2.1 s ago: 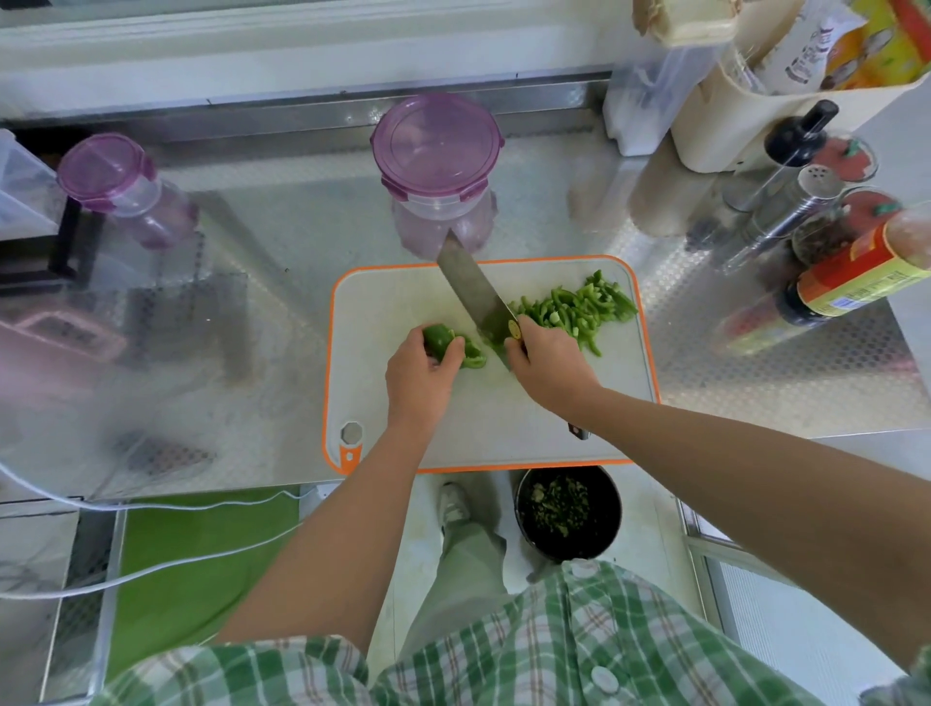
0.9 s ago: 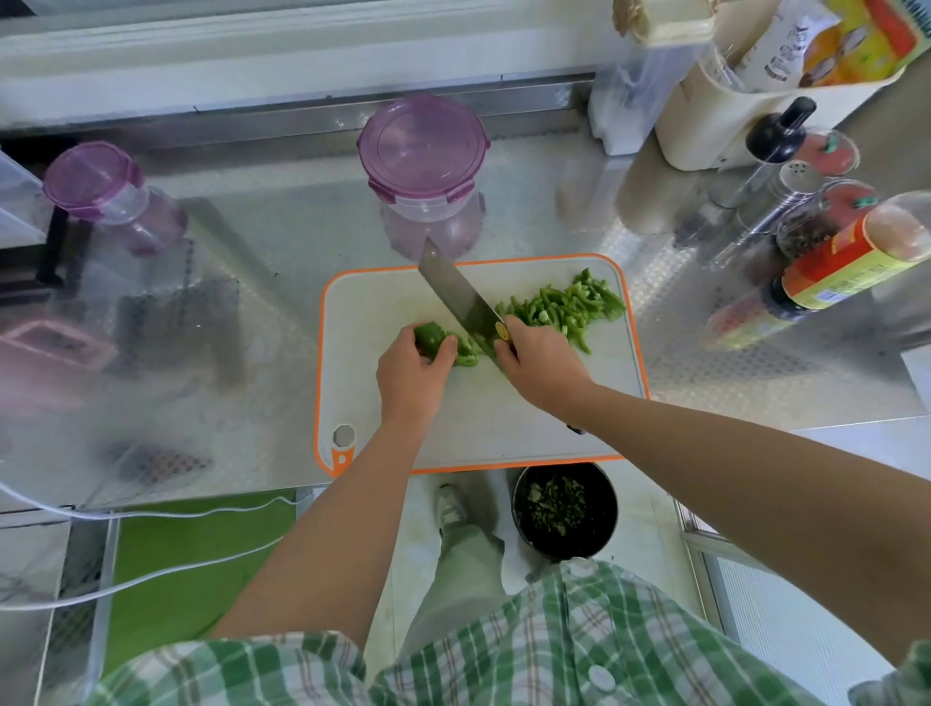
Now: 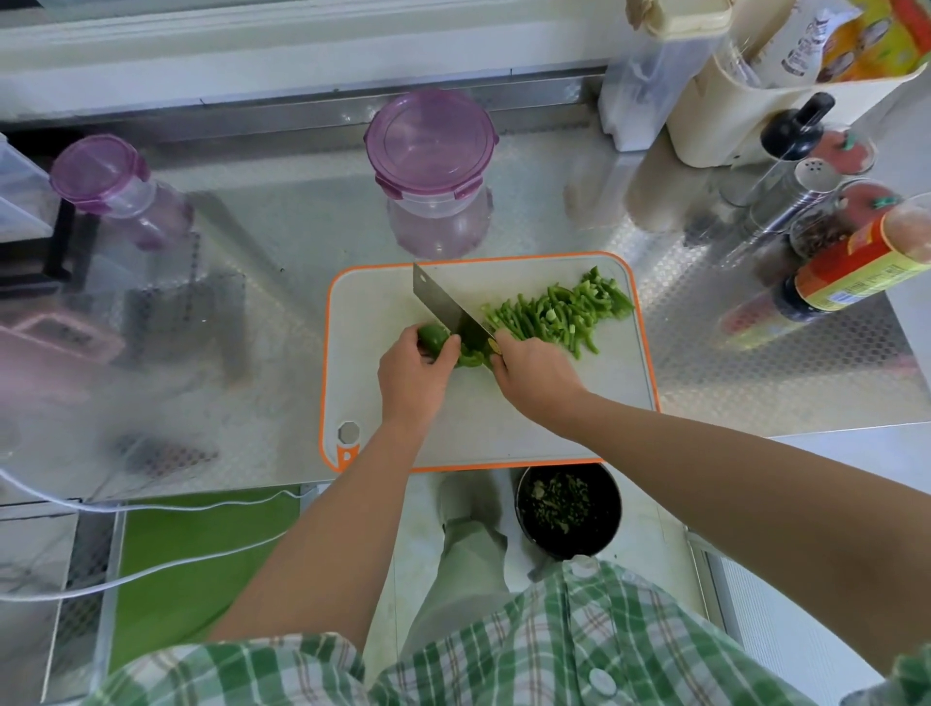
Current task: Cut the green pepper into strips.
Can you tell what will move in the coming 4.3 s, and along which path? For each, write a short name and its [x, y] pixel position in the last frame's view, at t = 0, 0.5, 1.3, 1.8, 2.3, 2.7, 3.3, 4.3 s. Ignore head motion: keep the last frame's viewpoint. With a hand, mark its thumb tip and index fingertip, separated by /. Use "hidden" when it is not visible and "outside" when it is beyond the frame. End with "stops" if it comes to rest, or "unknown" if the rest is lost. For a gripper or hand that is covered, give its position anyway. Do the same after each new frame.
kitchen cleaver with black handle: [457, 316] [482, 288] [484, 301] [473, 295] [465, 297] [459, 296] [466, 312] [461, 320]
green pepper: [439, 341] [424, 362] [424, 351] [422, 349] [421, 347] [420, 346] [427, 350] [449, 358]
left hand: [456, 335]/[441, 340] [427, 350]/[399, 325] [471, 335]/[461, 343] [472, 335]/[457, 337] [462, 330]/[455, 328] [461, 329]/[456, 328] [411, 335]/[388, 318] [455, 354]/[418, 351]
right hand: [497, 349]/[504, 350] [504, 320]/[516, 335] [507, 340]/[519, 350] [501, 331]/[511, 340] [498, 333]/[508, 341] [496, 333]/[502, 338] [492, 345]/[502, 355] [497, 356]/[502, 359]

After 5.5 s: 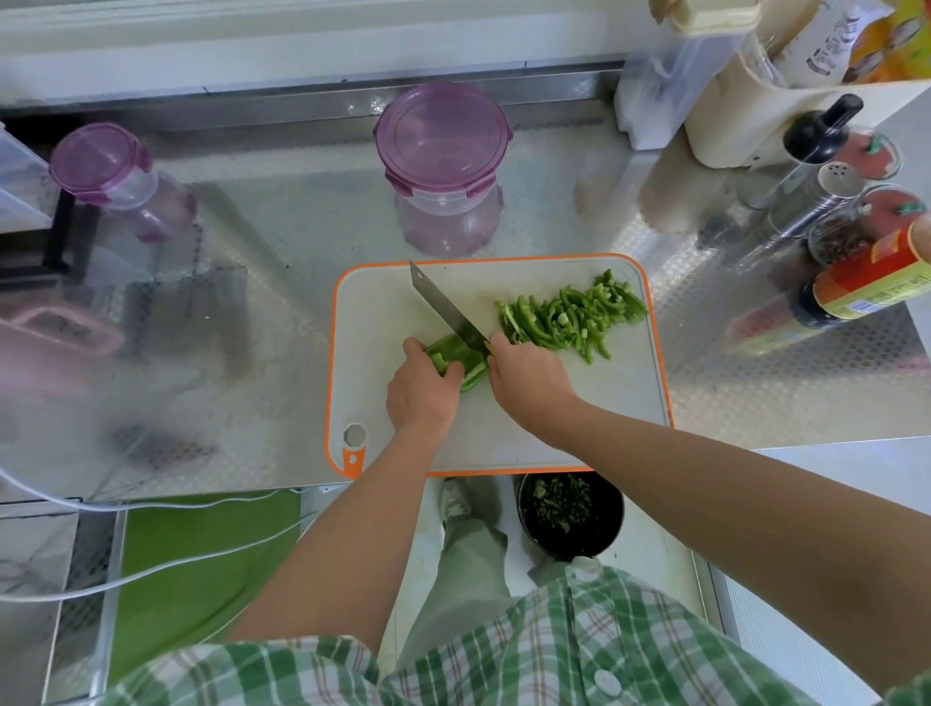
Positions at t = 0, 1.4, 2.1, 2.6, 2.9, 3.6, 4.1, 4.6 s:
kitchen cleaver with black handle: [457, 319] [490, 301] [492, 314] [476, 319] [488, 303] [480, 313] [474, 312] [482, 314]
green pepper: [454, 360] [466, 356] [472, 354] [469, 355] [466, 360] [467, 356] stops
left hand: [452, 361]/[426, 356] [457, 356]/[434, 347] [461, 351]/[438, 351] [462, 357]/[443, 352] [457, 359]/[438, 353] [460, 356]/[439, 355] [460, 357]/[445, 343] [461, 353]/[441, 347]
right hand: [501, 354]/[500, 351] [510, 342]/[522, 353] [527, 348]/[537, 360] [521, 359]/[521, 359] [513, 342]/[524, 354] [518, 354]/[527, 363] [508, 352]/[519, 361] [516, 348]/[526, 360]

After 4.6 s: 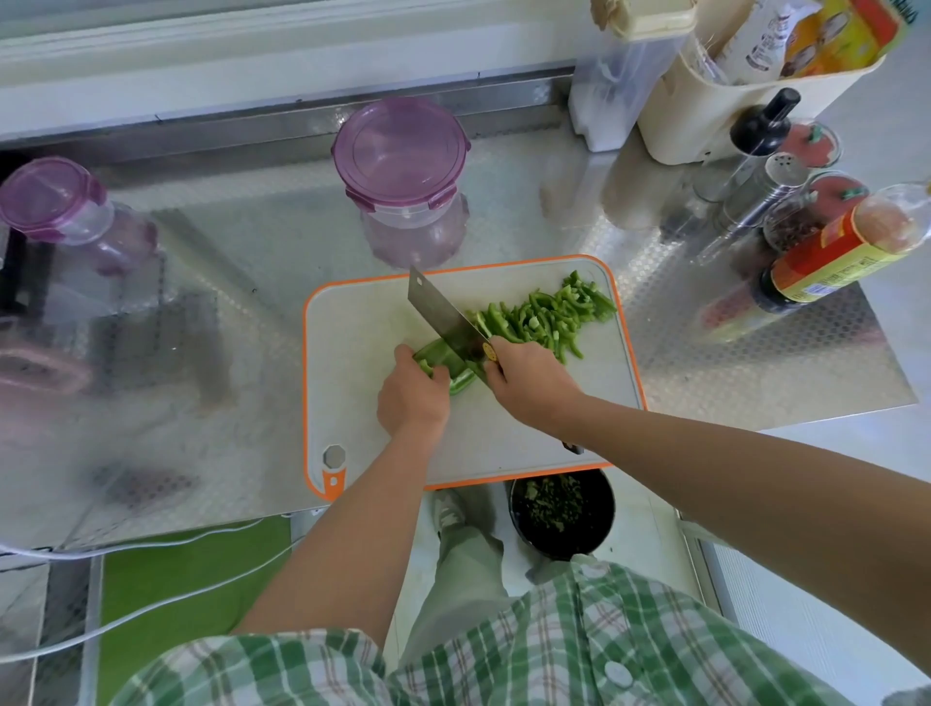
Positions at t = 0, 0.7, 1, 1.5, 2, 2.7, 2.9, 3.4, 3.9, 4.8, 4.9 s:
kitchen cleaver with black handle: [452, 325] [454, 316] [446, 327] [447, 318] [439, 325] [446, 315] [440, 315] [439, 325] [440, 321] [427, 322] [436, 320]
right hand: [489, 357]/[499, 367] [486, 351]/[500, 364] [485, 360]/[495, 368] [477, 355]/[488, 364] [480, 360]/[492, 368] [476, 351]/[488, 361] [480, 351]/[490, 358] [482, 357]/[492, 364] [478, 356]/[488, 363] [473, 360]/[475, 363] [471, 353]/[479, 359]

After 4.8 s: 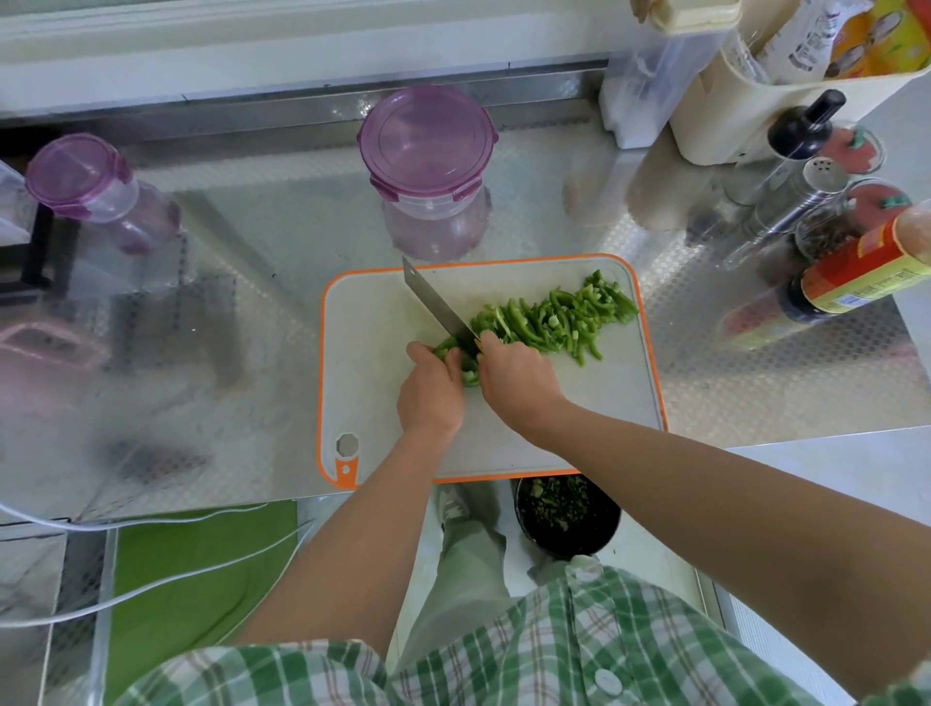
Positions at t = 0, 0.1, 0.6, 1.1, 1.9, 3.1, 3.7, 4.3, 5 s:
kitchen cleaver with black handle: [447, 314] [456, 313] [462, 316] [472, 311] [470, 310] [467, 314] [461, 308] [449, 310] [457, 318]
right hand: [491, 355]/[492, 358] [489, 348]/[497, 355] [500, 354]/[510, 362] [500, 352]/[511, 362] [505, 349]/[516, 362] [504, 354]/[515, 363] [500, 349]/[510, 356] [484, 347]/[492, 355] [490, 360]/[501, 370]

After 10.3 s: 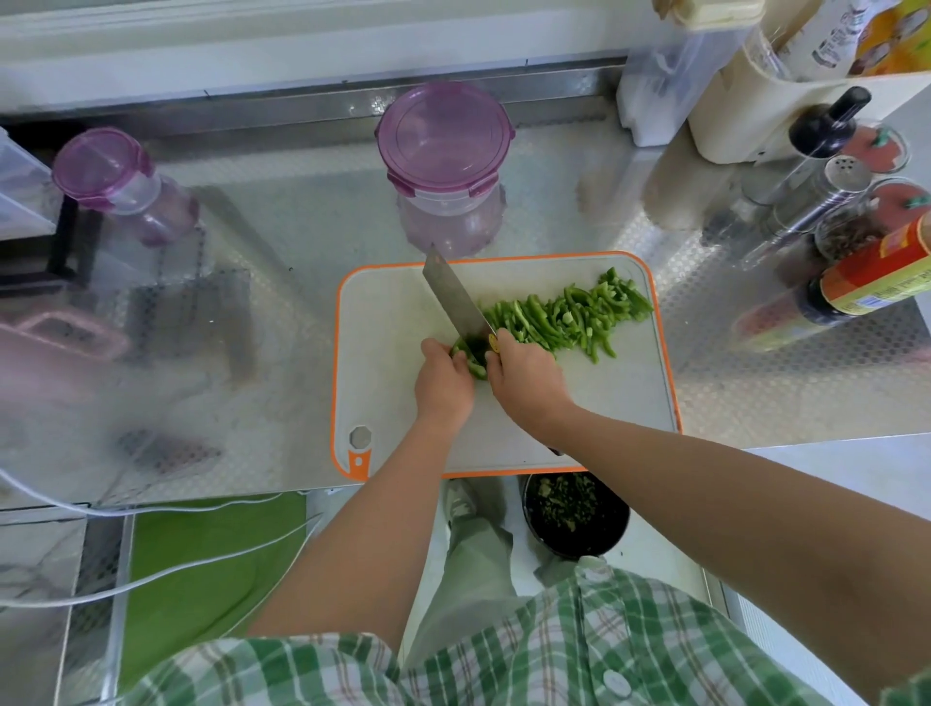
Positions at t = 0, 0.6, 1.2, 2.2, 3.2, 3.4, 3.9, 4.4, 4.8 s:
kitchen cleaver with black handle: [463, 309] [458, 315] [463, 312] [458, 311] [453, 313] [450, 322] [443, 314] [449, 319] [440, 320]
left hand: [454, 351]/[449, 357] [454, 352]/[445, 357] [453, 351]/[450, 358] [450, 354]/[465, 370] [446, 359]/[454, 372] stops
right hand: [492, 349]/[502, 357] [497, 357]/[505, 365] [496, 351]/[508, 362] [494, 352]/[506, 363] [489, 353]/[500, 362] [486, 363]/[498, 372] [478, 353]/[486, 361] [484, 359]/[495, 369] [481, 362]/[483, 368]

